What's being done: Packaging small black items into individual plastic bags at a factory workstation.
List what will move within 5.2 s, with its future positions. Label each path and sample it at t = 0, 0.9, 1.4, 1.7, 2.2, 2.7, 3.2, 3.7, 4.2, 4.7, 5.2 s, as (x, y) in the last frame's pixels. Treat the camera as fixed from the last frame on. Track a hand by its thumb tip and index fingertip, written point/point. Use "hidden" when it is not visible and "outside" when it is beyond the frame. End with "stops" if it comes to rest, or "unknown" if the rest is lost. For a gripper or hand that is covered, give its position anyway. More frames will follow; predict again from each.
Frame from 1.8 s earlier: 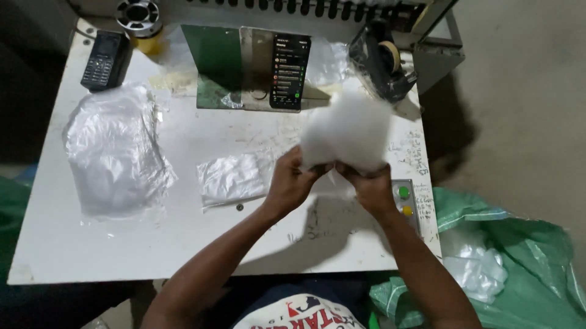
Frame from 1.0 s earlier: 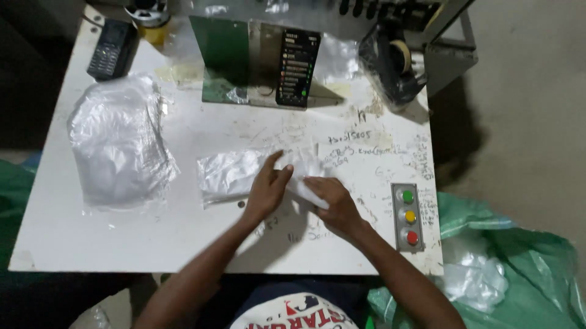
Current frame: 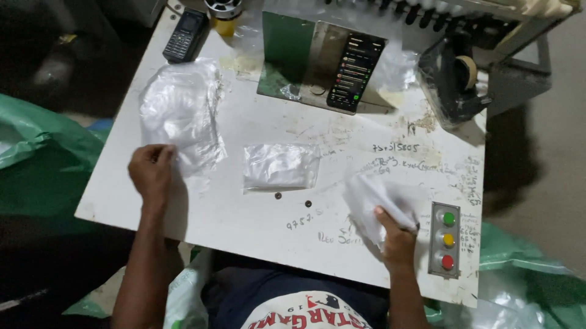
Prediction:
bundle of clear plastic bags: (375, 207) (383, 223) (368, 235) (372, 221) (395, 194) (373, 181) (356, 219) (373, 215) (375, 220) (336, 252) (333, 259)
single clear plastic bag: (181, 154) (351, 208) (346, 208) (358, 202) (393, 180) (373, 181) (356, 219) (373, 215) (375, 220) (336, 252) (333, 259)
left hand: (173, 148)/(169, 149) (342, 186)/(346, 196) (352, 211)/(348, 211) (343, 206)/(358, 198) (384, 201)/(386, 200) (388, 226)/(391, 222) (346, 236)/(351, 207) (351, 220)/(357, 192) (361, 203)/(365, 204) (334, 224)/(332, 221) (333, 239)/(327, 235)
right hand: (378, 216)/(381, 208) (395, 250)/(385, 222) (377, 246)/(384, 237) (381, 233)/(377, 218) (388, 210)/(394, 209) (381, 216)/(378, 223) (401, 191)/(398, 180) (335, 198)/(342, 165) (372, 237)/(365, 224) (349, 226)/(345, 222) (343, 244)/(348, 243)

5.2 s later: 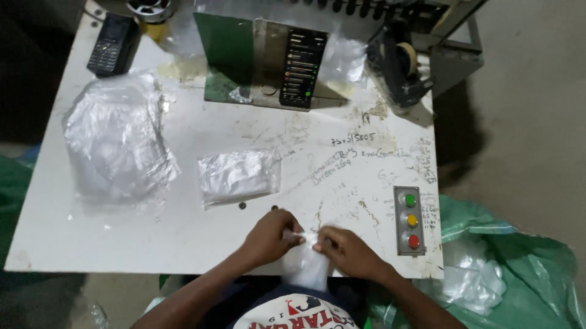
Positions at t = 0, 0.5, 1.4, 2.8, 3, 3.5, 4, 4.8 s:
bundle of clear plastic bags: (306, 261) (291, 195) (301, 193) (344, 178) stops
packet of folded plastic bags: (239, 175) (239, 175) (239, 175) (296, 255) (295, 266) (285, 249) (264, 200) (309, 226)
single clear plastic bag: (306, 261) (291, 195) (301, 193) (344, 178) stops
left hand: (304, 241)/(298, 238) (288, 212)/(286, 207) (313, 211)/(314, 217) (284, 225)/(282, 223) (284, 245)/(279, 237) (280, 236)/(274, 241) (263, 216)/(260, 207) (308, 210)/(310, 212)
right hand: (314, 246)/(319, 243) (455, 60)/(436, 72) (358, 164)/(355, 172) (294, 227)/(292, 215) (297, 244)/(299, 234) (343, 210)/(335, 196) (424, 70)/(438, 86) (311, 224)/(316, 195)

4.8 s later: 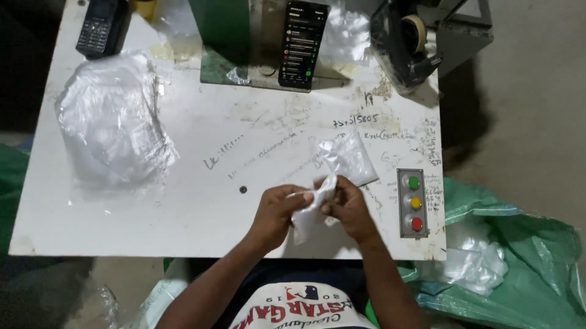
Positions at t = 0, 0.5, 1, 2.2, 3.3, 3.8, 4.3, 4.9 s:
bundle of clear plastic bags: (348, 158) (338, 180) hidden hidden hidden hidden hidden hidden
packet of folded plastic bags: (313, 210) (345, 193) hidden hidden hidden hidden hidden hidden
bundle of clear plastic bags: hidden hidden hidden hidden (283, 213) (302, 174) (276, 173) (277, 199)
single clear plastic bag: (348, 158) (338, 180) hidden hidden hidden hidden hidden hidden
left hand: (312, 194)/(314, 196) (296, 200)/(298, 187) (295, 204)/(296, 194) outside (273, 173)/(275, 170) (272, 182)/(278, 180) (269, 178)/(257, 164) (268, 192)/(268, 189)
right hand: (315, 208)/(320, 179) (348, 192)/(360, 182) (487, 272)/(482, 280) (338, 10)/(360, 28) (279, 199)/(281, 183) (321, 168)/(318, 170) (286, 222)/(300, 166) (274, 210)/(283, 180)

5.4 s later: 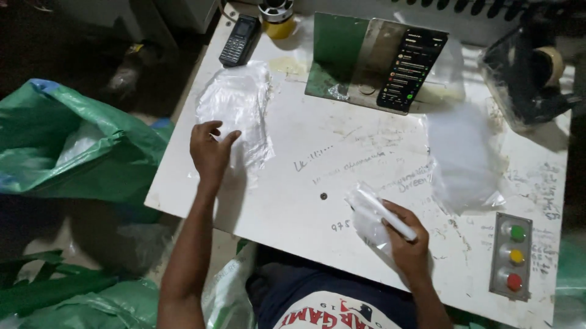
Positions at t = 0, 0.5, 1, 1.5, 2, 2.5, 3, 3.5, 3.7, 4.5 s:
bundle of clear plastic bags: (379, 219) (400, 230) (398, 242) (400, 222) (433, 231) (385, 222) (373, 176) (364, 177) (331, 171) (329, 172)
single clear plastic bag: hidden hidden (277, 138) (374, 204) (368, 195) (377, 200) (371, 171) (364, 177) (331, 171) (329, 172)
left hand: (235, 130)/(223, 127) (274, 140)/(268, 142) (276, 147)/(279, 145) (356, 184)/(366, 190) (350, 190)/(347, 186) (360, 208)/(373, 191) (390, 207)/(392, 206) (380, 229)/(385, 225) (344, 192)/(350, 174) (318, 182)/(313, 159)
right hand: (384, 224)/(385, 205) (403, 233)/(406, 214) (405, 244)/(410, 226) (406, 241)/(399, 222) (423, 228)/(427, 213) (399, 234)/(385, 215) (391, 204)/(388, 196) (388, 188)/(374, 198) (357, 171)/(341, 174) (352, 174)/(354, 151)

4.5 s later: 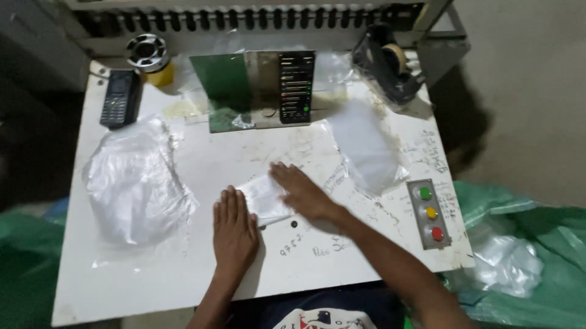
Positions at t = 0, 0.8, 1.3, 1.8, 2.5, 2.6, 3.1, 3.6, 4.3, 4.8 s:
bundle of clear plastic bags: (261, 198) (240, 182) stops
bundle of clear plastic bags: (366, 148) (357, 149) (343, 206) (329, 209) (321, 218) (319, 223) (328, 226) (391, 200) (363, 225) (347, 248)
single clear plastic bag: (261, 198) (240, 182) stops
single clear plastic bag: hidden hidden hidden hidden hidden hidden (152, 225) (325, 223) (327, 225) (326, 219)
left hand: (253, 213)/(239, 192) (283, 205)/(270, 185) (343, 218)/(336, 211) (308, 230)/(315, 221) (311, 214)/(306, 208) (306, 216)/(302, 211) (131, 222)/(119, 225) (295, 207)/(303, 205) (288, 219)/(299, 227) (317, 236)/(311, 230)
right hand: (281, 193)/(276, 170) (354, 145)/(371, 133) (341, 212)/(340, 201) (351, 223)/(346, 203) (323, 224)/(323, 210) (317, 236)/(321, 211) (330, 225)/(333, 213) (384, 202)/(398, 194) (369, 233)/(360, 220) (349, 245)/(343, 229)

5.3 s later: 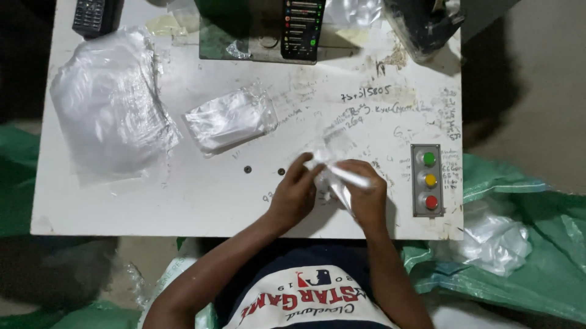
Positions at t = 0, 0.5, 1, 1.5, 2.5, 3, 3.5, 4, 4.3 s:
bundle of clear plastic bags: (342, 179) (328, 147) (317, 171) (350, 186) (311, 223) (264, 164) (270, 161) (307, 161) (327, 162)
single clear plastic bag: (335, 160) (328, 147) (317, 171) (350, 186) (311, 223) (264, 164) (270, 161) (307, 161) (327, 162)
left hand: (309, 174)/(320, 165) (337, 190)/(339, 186) (305, 191)/(310, 164) (334, 188)/(336, 187) (304, 204)/(297, 201) (259, 184)/(256, 180) (280, 180)/(276, 178) (312, 175)/(310, 176) (281, 149)/(281, 139)
right hand: (344, 173)/(341, 165) (338, 152)/(328, 161) (337, 173)/(339, 145) (343, 187)/(347, 162) (315, 203)/(322, 201) outside/(467, 11) (462, 57)/(455, 66) (316, 173)/(321, 167) (330, 175)/(339, 159)

